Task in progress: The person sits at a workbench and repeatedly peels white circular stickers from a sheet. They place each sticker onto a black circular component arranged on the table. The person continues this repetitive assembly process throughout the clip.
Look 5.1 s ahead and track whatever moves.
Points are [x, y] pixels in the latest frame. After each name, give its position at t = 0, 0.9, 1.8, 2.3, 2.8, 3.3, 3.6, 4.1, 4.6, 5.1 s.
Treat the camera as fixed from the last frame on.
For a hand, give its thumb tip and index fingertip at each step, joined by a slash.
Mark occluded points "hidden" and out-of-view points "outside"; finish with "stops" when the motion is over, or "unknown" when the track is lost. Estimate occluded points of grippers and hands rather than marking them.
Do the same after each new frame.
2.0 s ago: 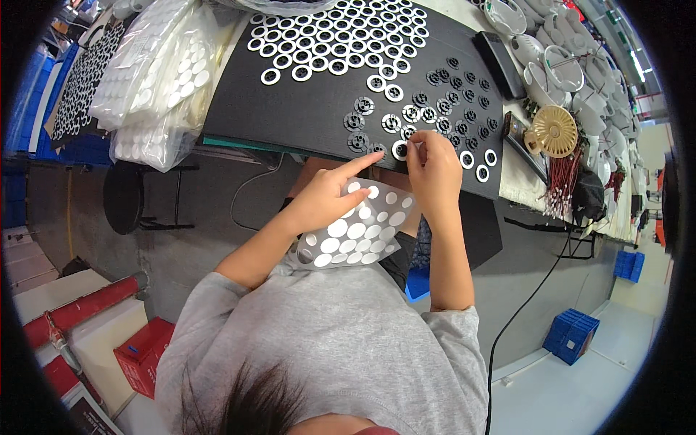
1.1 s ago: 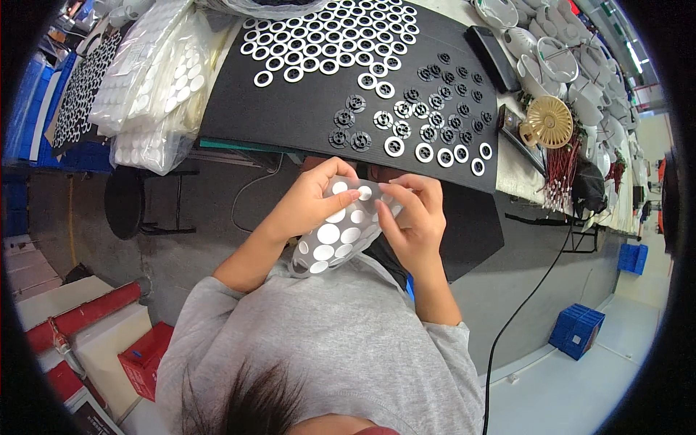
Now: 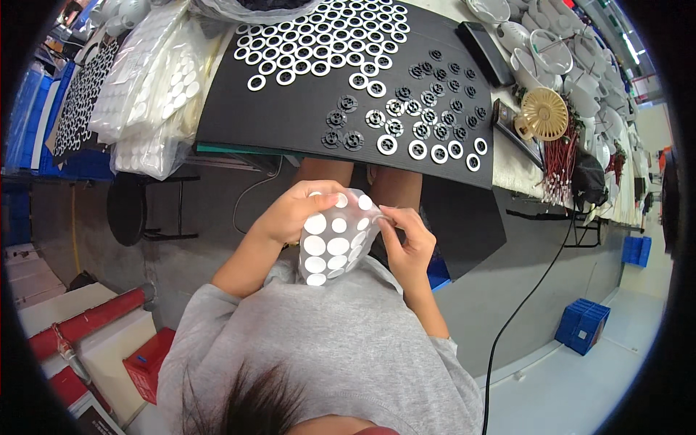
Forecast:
translucent sheet of white stickers: [335, 234] [332, 236] [327, 239] [301, 218] [299, 222] [303, 224] [304, 225] [303, 218] [306, 227] [311, 230]
white ring sticker: hidden hidden [360, 230] [356, 212] [354, 140] [360, 134] stops
left hand: [336, 197]/[355, 202] [332, 190]/[336, 206] [330, 196]/[332, 207] [272, 176]/[278, 180] [274, 183]/[279, 185] [279, 183]/[286, 186] [281, 184]/[287, 187] [274, 177]/[286, 176] [288, 181]/[306, 178] [296, 180]/[307, 182]
right hand: [381, 223]/[382, 212] [376, 218]/[382, 214] [370, 230]/[376, 225] [368, 216]/[374, 209] [365, 135]/[370, 134] [371, 127]/[375, 124] [372, 125]/[376, 122] [354, 183]/[355, 172] [336, 222]/[342, 202] [346, 220]/[349, 211]

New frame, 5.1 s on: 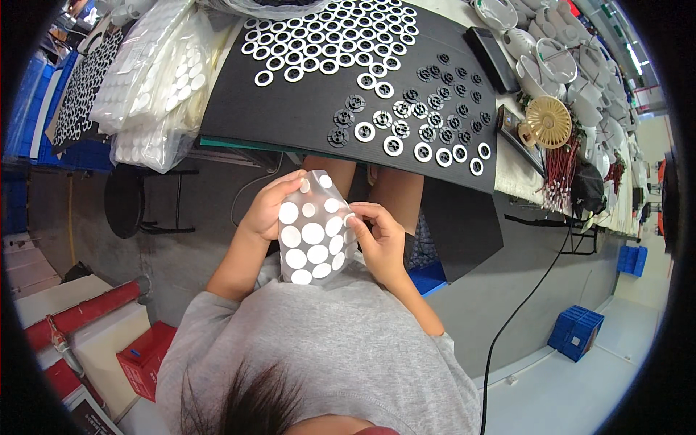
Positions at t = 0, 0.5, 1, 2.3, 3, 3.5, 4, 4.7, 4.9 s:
translucent sheet of white stickers: [313, 228] [312, 221] [299, 223] [300, 209] [303, 211] [306, 212] [309, 215] [309, 220] [308, 223]
white ring sticker: hidden hidden [333, 214] [400, 146] [407, 129] stops
left hand: [300, 178]/[311, 180] [286, 173]/[303, 170] [277, 178]/[298, 173] [268, 169]/[286, 165] [272, 172]/[288, 170] [274, 172]/[289, 169] [283, 173]/[299, 171] [291, 176]/[298, 181] [288, 177]/[297, 179]
right hand: [349, 220]/[352, 211] [354, 216]/[359, 212] [337, 217]/[341, 199] [408, 154]/[415, 151] [419, 127]/[425, 127] [409, 134]/[413, 124] [335, 214]/[337, 193] [332, 212]/[340, 204] [331, 214]/[337, 207]

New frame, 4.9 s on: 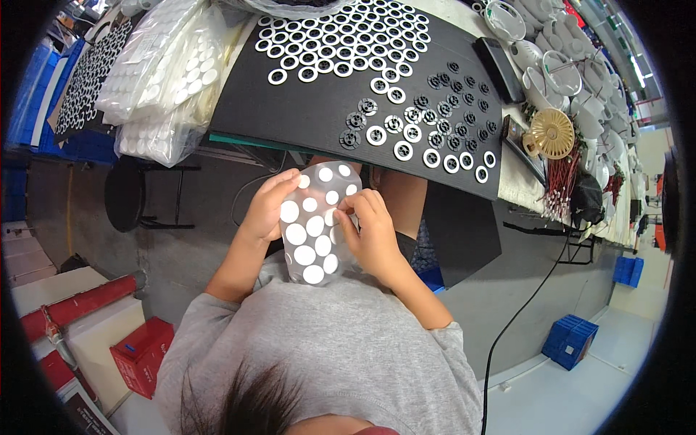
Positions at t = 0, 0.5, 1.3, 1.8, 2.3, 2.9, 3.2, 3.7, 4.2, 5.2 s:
translucent sheet of white stickers: [315, 223] [311, 212] [308, 210] [308, 209] [308, 209] [301, 209] [302, 209] [316, 224] [329, 231] [339, 210]
white ring sticker: [332, 215] [331, 203] [352, 139] [350, 142] [350, 146] [349, 144] [349, 142] [335, 128] stops
black round plastic component: [350, 139] [350, 139] [350, 139] [348, 142] [349, 146] [349, 144] [349, 142] [335, 128] stops
left hand: [297, 176]/[306, 180] [276, 170]/[287, 169] [276, 174]/[289, 173] [276, 173]/[286, 173] [274, 173]/[286, 172] [264, 176]/[279, 172] [265, 174]/[278, 171] [300, 173]/[304, 183] [313, 182]/[311, 176] [310, 188]/[314, 181]
right hand: [339, 215]/[345, 209] [342, 205]/[350, 198] [365, 134]/[371, 134] [362, 136]/[368, 137] [362, 142]/[367, 144] [360, 136]/[367, 134] [359, 140]/[363, 133] [309, 222]/[307, 209] [316, 221]/[323, 206] [317, 229]/[326, 220]

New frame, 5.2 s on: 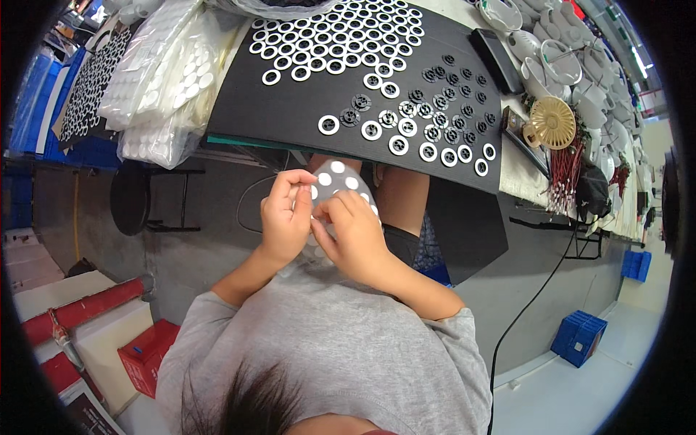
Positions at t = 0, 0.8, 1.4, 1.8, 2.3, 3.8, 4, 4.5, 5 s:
translucent sheet of white stickers: [335, 207] [338, 221] [326, 211] [323, 212] [322, 213] [329, 209] [328, 209] [317, 228] [315, 245]
white ring sticker: hidden hidden [354, 135] [361, 117] [366, 113] [355, 113] stops
left hand: [305, 185]/[309, 179] [310, 179]/[312, 174] [286, 167]/[287, 162] [284, 170]/[285, 166] [285, 171]/[285, 166] [311, 192]/[309, 169] [324, 202]/[312, 155] [358, 242]/[356, 207] [350, 230]/[341, 225]
right hand: [313, 227]/[322, 217] [314, 230]/[317, 224] [363, 136]/[370, 134] [368, 109]/[376, 109] [372, 105]/[379, 106] [370, 222]/[371, 199] [368, 219]/[370, 198] [360, 223]/[361, 206] [358, 225]/[358, 209]

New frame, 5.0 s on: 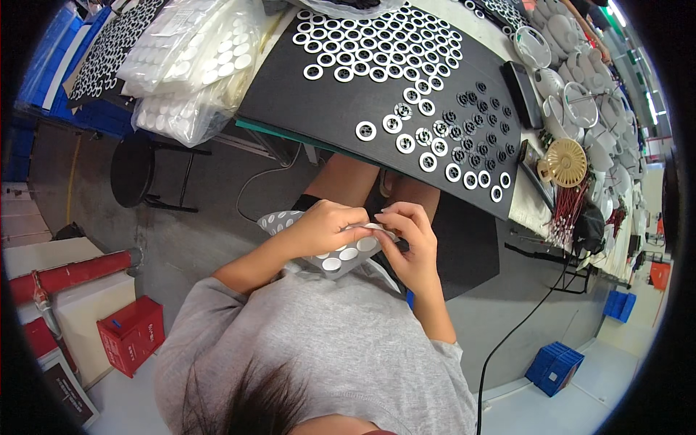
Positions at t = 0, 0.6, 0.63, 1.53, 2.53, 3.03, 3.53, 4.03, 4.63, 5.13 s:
translucent sheet of white stickers: [332, 246] [331, 249] [331, 249] [327, 232] [328, 229] [329, 234] [332, 235] stops
white ring sticker: [375, 227] [366, 228] [366, 227] [427, 135] stops
left hand: [368, 235]/[359, 230] [365, 237]/[356, 233] [365, 236]/[356, 233] [349, 209]/[337, 208] [347, 199]/[337, 208] [360, 205]/[355, 212] [358, 201]/[359, 212] [361, 211]/[355, 226] [360, 207]/[355, 225] [359, 204]/[357, 222]
right hand: [378, 232]/[382, 217] [377, 235]/[381, 227] [378, 234]/[382, 226] [435, 131]/[439, 135] [397, 183]/[399, 169] [380, 215]/[374, 205] [374, 216]/[371, 203] [370, 227]/[371, 217] [370, 225]/[372, 217] [375, 222]/[377, 214]

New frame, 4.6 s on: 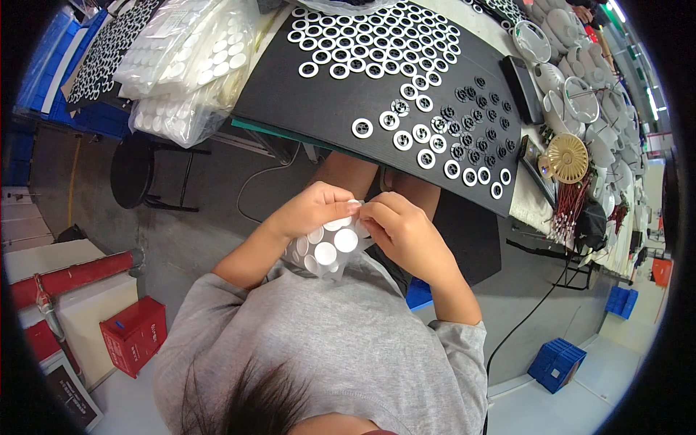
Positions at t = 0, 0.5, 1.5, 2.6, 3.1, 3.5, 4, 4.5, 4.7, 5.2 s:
translucent sheet of white stickers: [328, 240] [330, 239] [319, 226] [320, 226] [330, 230] [359, 237] [364, 241] stops
white ring sticker: [363, 226] [365, 223] [401, 105] stops
left hand: [358, 205]/[353, 223] [357, 202]/[355, 220] [337, 184]/[338, 202] [339, 187]/[337, 204] [360, 187]/[348, 197] [365, 238]/[362, 223] [369, 233]/[365, 224] [366, 241]/[365, 227] [364, 238]/[363, 226] [356, 226]/[353, 222]
right hand: [368, 224]/[370, 215] [372, 221]/[374, 213] [413, 103]/[416, 102] [413, 105]/[419, 102] [366, 213]/[373, 179] [410, 224]/[420, 203] [407, 236]/[409, 217] [403, 235]/[406, 230] [405, 236]/[408, 231] [413, 230]/[421, 221]

